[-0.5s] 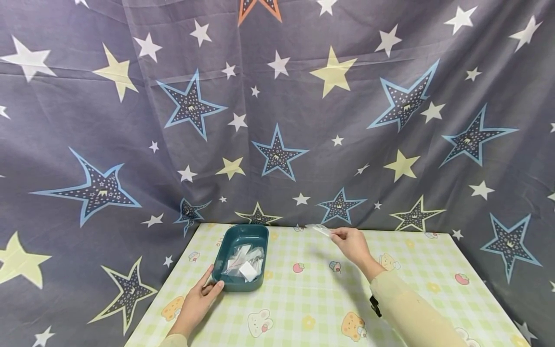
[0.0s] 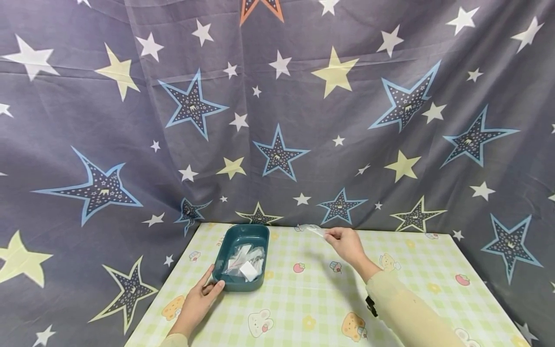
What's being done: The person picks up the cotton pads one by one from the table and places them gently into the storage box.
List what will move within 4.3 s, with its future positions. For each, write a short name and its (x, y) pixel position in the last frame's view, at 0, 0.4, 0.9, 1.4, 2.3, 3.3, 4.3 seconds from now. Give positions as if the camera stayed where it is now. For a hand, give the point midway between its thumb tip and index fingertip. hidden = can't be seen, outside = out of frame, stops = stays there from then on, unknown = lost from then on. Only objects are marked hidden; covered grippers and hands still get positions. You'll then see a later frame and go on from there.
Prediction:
cotton pad in clear wrapper: (312, 230) (309, 231) (304, 232) (300, 234) (283, 237) (261, 247) (247, 264)
right hand: (316, 233) (312, 234) (307, 235) (303, 236) (287, 239) (264, 247) (249, 263)

